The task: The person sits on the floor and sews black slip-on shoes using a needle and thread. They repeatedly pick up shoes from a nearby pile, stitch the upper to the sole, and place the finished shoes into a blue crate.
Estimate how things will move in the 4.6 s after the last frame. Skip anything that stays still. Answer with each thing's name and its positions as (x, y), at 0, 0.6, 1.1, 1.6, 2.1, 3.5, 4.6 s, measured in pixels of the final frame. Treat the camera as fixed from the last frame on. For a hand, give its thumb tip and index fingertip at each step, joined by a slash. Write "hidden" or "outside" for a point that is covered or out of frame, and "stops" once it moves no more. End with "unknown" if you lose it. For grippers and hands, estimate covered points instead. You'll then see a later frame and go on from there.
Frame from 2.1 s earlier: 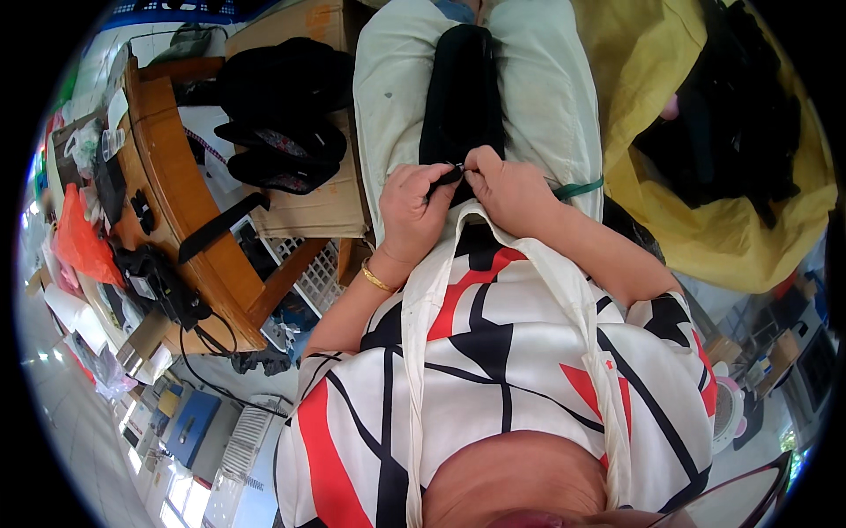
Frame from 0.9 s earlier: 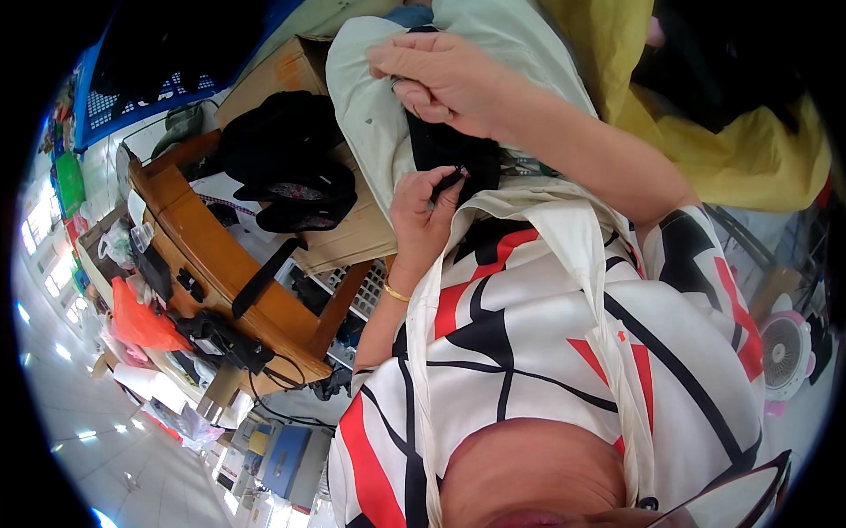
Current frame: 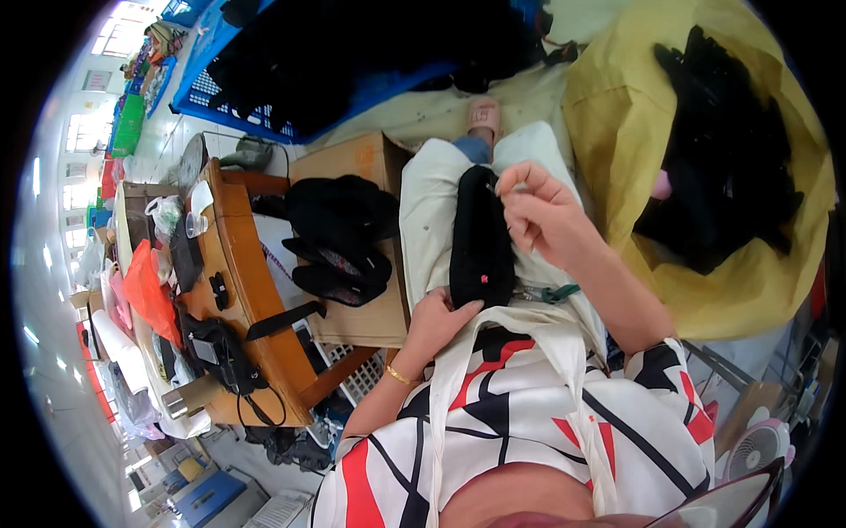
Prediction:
black slip-on shoe with pink tag: (480, 240) (428, 254) (452, 254) (450, 244) (452, 249) stops
sewing needle with black thread: (494, 189) hidden hidden (478, 194) (465, 196) (447, 220) (444, 219)
left hand: (477, 306)/(450, 309) (364, 192)/(370, 184) (406, 183)/(392, 185) (419, 188)/(413, 178) (448, 181)/(425, 199) (434, 210)/(432, 215) (434, 210)/(431, 220)
right hand: (508, 198)/(503, 189) (527, 237)/(520, 235) (511, 199)/(521, 200) (484, 182)/(484, 177) (489, 174)/(478, 183) (461, 233)/(461, 231) (461, 228)/(460, 223)

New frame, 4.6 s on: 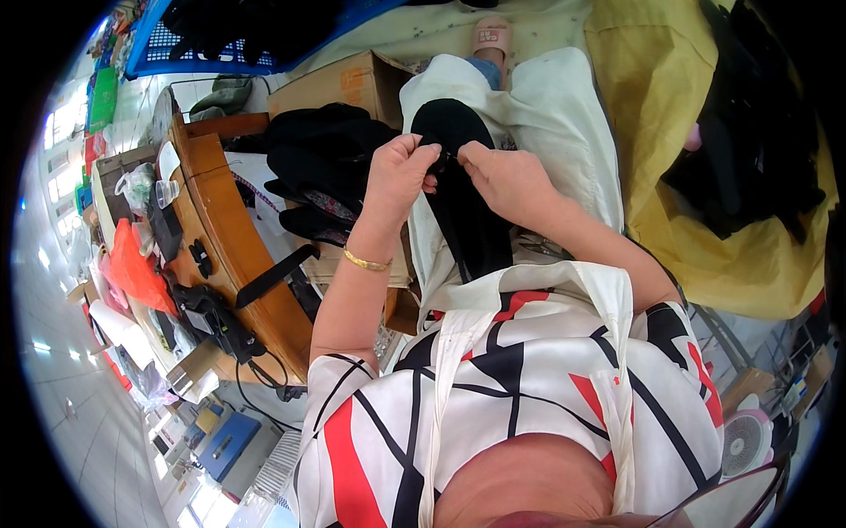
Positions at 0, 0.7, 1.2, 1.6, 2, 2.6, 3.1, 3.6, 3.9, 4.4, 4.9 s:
black slip-on shoe with pink tag: (467, 205) (466, 203) (469, 207) (467, 198) (471, 191) (470, 191) (472, 218) (466, 246) (501, 262) stops
sewing needle with black thread: (451, 156) (451, 152) (436, 146) (512, 120) (592, 100) (501, 68) (453, 116) (507, 200) (555, 216) hidden hidden
left hand: (438, 146)/(435, 157) (437, 144)/(438, 151) (442, 148)/(441, 152) (444, 143)/(439, 153) (444, 143)/(440, 152) (437, 160)/(445, 144) (446, 160)/(440, 144) (482, 194)/(480, 181) (507, 216)/(511, 197) (519, 233)/(507, 234) (504, 224)/(501, 220)
right hand: (472, 167)/(470, 160) (466, 162)/(470, 153) (454, 144)/(458, 139) (478, 99)/(475, 117) (573, 107)/(565, 105) (493, 97)/(498, 93) (470, 121)/(466, 136) (519, 201)/(512, 215) (569, 221)/(568, 209) (565, 284)/(561, 276) (530, 225)/(532, 222)

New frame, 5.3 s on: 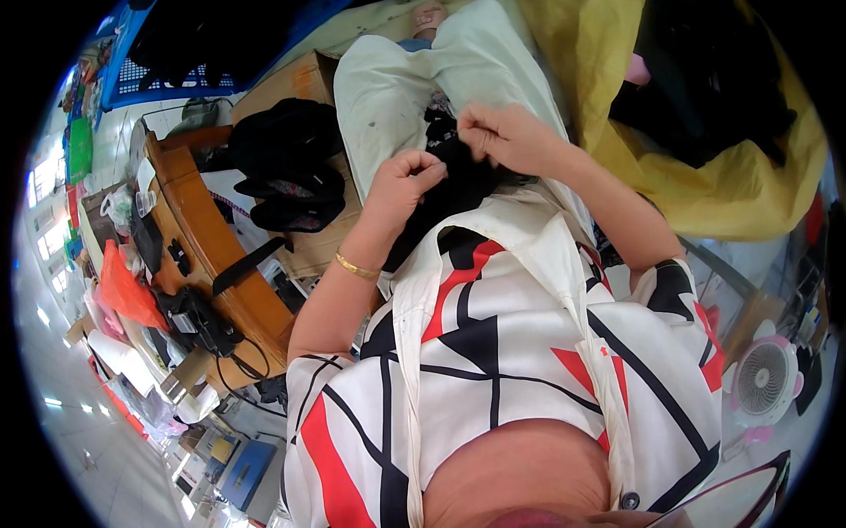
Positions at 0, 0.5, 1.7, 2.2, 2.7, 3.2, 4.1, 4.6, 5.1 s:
black slip-on shoe with pink tag: (447, 195) (458, 186) (463, 189) (458, 189) (466, 179) (466, 172) (449, 172) (443, 191) (448, 186)
small metal thread snips: hidden hidden hidden hidden hidden hidden (506, 172) (469, 145) (465, 142)
left hand: (442, 166)/(443, 171) (459, 161)/(438, 173) (456, 165)/(449, 169) (451, 169)/(453, 173) (460, 164)/(453, 162) (464, 158)/(459, 158) (438, 134)/(439, 136) (444, 138)/(445, 141) unknown
right hand: (467, 136)/(469, 134) (493, 124)/(498, 120) (477, 159)/(478, 156) (479, 130)/(480, 133) (496, 122)/(499, 122) (485, 68)/(487, 70) (510, 187)/(513, 170) (468, 157)/(489, 147) (466, 155)/(488, 147)

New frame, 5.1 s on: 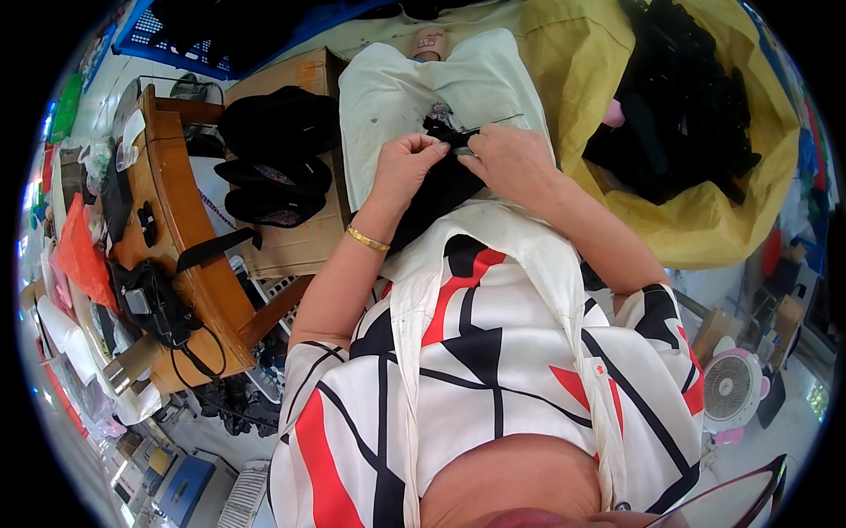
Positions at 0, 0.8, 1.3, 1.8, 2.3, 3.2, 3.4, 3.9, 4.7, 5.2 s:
black slip-on shoe with pink tag: (441, 191) (451, 183) (453, 181) (433, 137) (433, 148) hidden hidden hidden hidden hidden
sewing needle with black thread: (505, 119) hidden hidden hidden hidden hidden hidden hidden hidden (451, 140)
small black fabric bow: hidden hidden hidden hidden hidden hidden hidden (413, 131) (416, 137) (414, 159)
small metal thread snips: (463, 152) hidden hidden hidden hidden (467, 180) stops
right hand: (466, 161)/(486, 157) (521, 114)/(516, 120) (520, 124)/(521, 121) (487, 115)/(497, 124) (486, 126)/(494, 144) (620, 109)/(604, 107) (541, 117)/(531, 121) (451, 129)/(452, 116) (443, 137)/(444, 125) (468, 136)/(461, 136)

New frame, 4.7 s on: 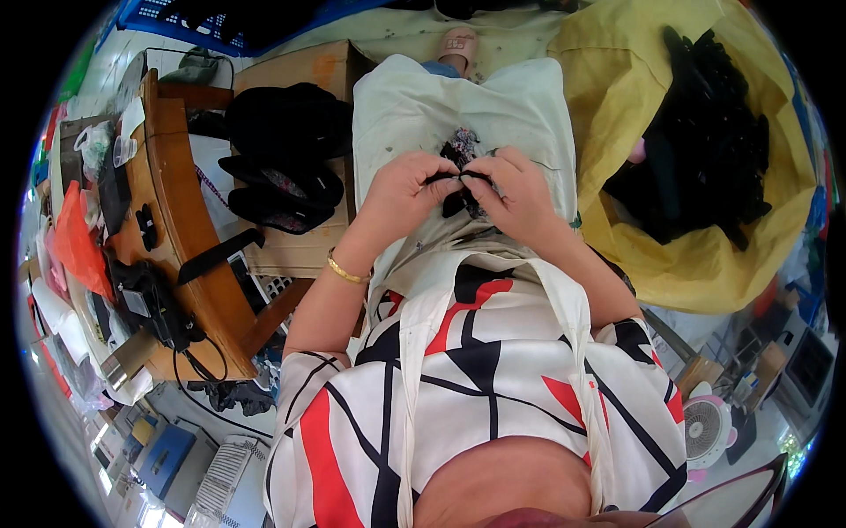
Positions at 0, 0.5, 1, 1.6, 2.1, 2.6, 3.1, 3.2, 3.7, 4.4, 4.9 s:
sewing needle with black thread: hidden (481, 187) (468, 212) (471, 222) (472, 223) hidden hidden hidden hidden hidden hidden
small black fabric bow: (443, 176) (439, 202) (448, 216) (448, 232) (451, 237) (453, 241) (447, 225) (448, 229) (427, 217) (443, 232) (436, 223)
black fabric bow piece: (457, 201) (473, 209) (476, 230) (482, 248) (484, 253) (486, 254) (473, 225) stops
small metal thread snips: (491, 232) (491, 232) hidden hidden hidden hidden hidden hidden hidden (502, 217) (505, 220)
left hand: (452, 187)/(455, 168) (444, 206)/(452, 187) (448, 221)/(459, 205) (458, 240)/(464, 224) (461, 245)/(466, 230) (466, 250)/(467, 234) (451, 224)/(451, 214) (450, 224)/(452, 215) (442, 221)/(438, 208) (441, 226)/(453, 218) (442, 221)/(445, 213)
right hand: (472, 181)/(475, 170) (499, 187)/(491, 183) (495, 219)/(482, 213) (483, 233)/(476, 231) (486, 234)/(479, 236) (477, 233)/(462, 213) (485, 214)/(488, 205) (484, 218)/(485, 209) (492, 229)/(494, 217) (498, 230)/(509, 226) (499, 231)/(509, 222)

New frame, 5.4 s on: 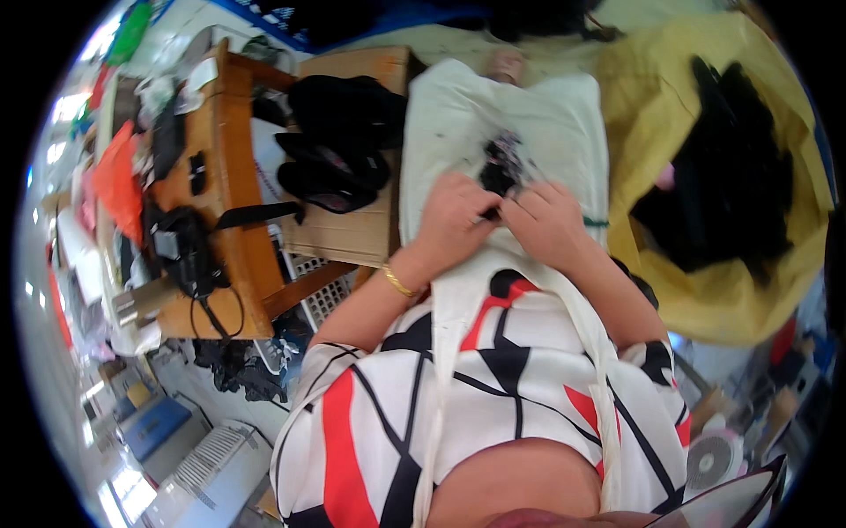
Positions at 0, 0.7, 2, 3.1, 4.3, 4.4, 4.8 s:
black slip-on shoe: hidden hidden (447, 184) (456, 178) (450, 186) (448, 184) (459, 141)
sewing needle with black thread: hidden hidden (464, 184) (473, 192) (466, 179) (469, 180) (544, 162)
small black fabric bow: (489, 211) (473, 189) (441, 205) hidden (442, 197) (444, 198) (493, 182)
left hand: (494, 218)/(498, 204) (484, 196)/(480, 189) (465, 194)/(470, 190) (462, 183)/(462, 179) (469, 191)/(476, 185) (473, 195)/(479, 187) (495, 196)/(492, 188)
right hand: (514, 224)/(507, 210) (535, 170)/(532, 157) (470, 211)/(470, 202) (485, 205)/(480, 205) (477, 192)/(484, 193) (482, 189)/(489, 186) (524, 179)/(527, 171)

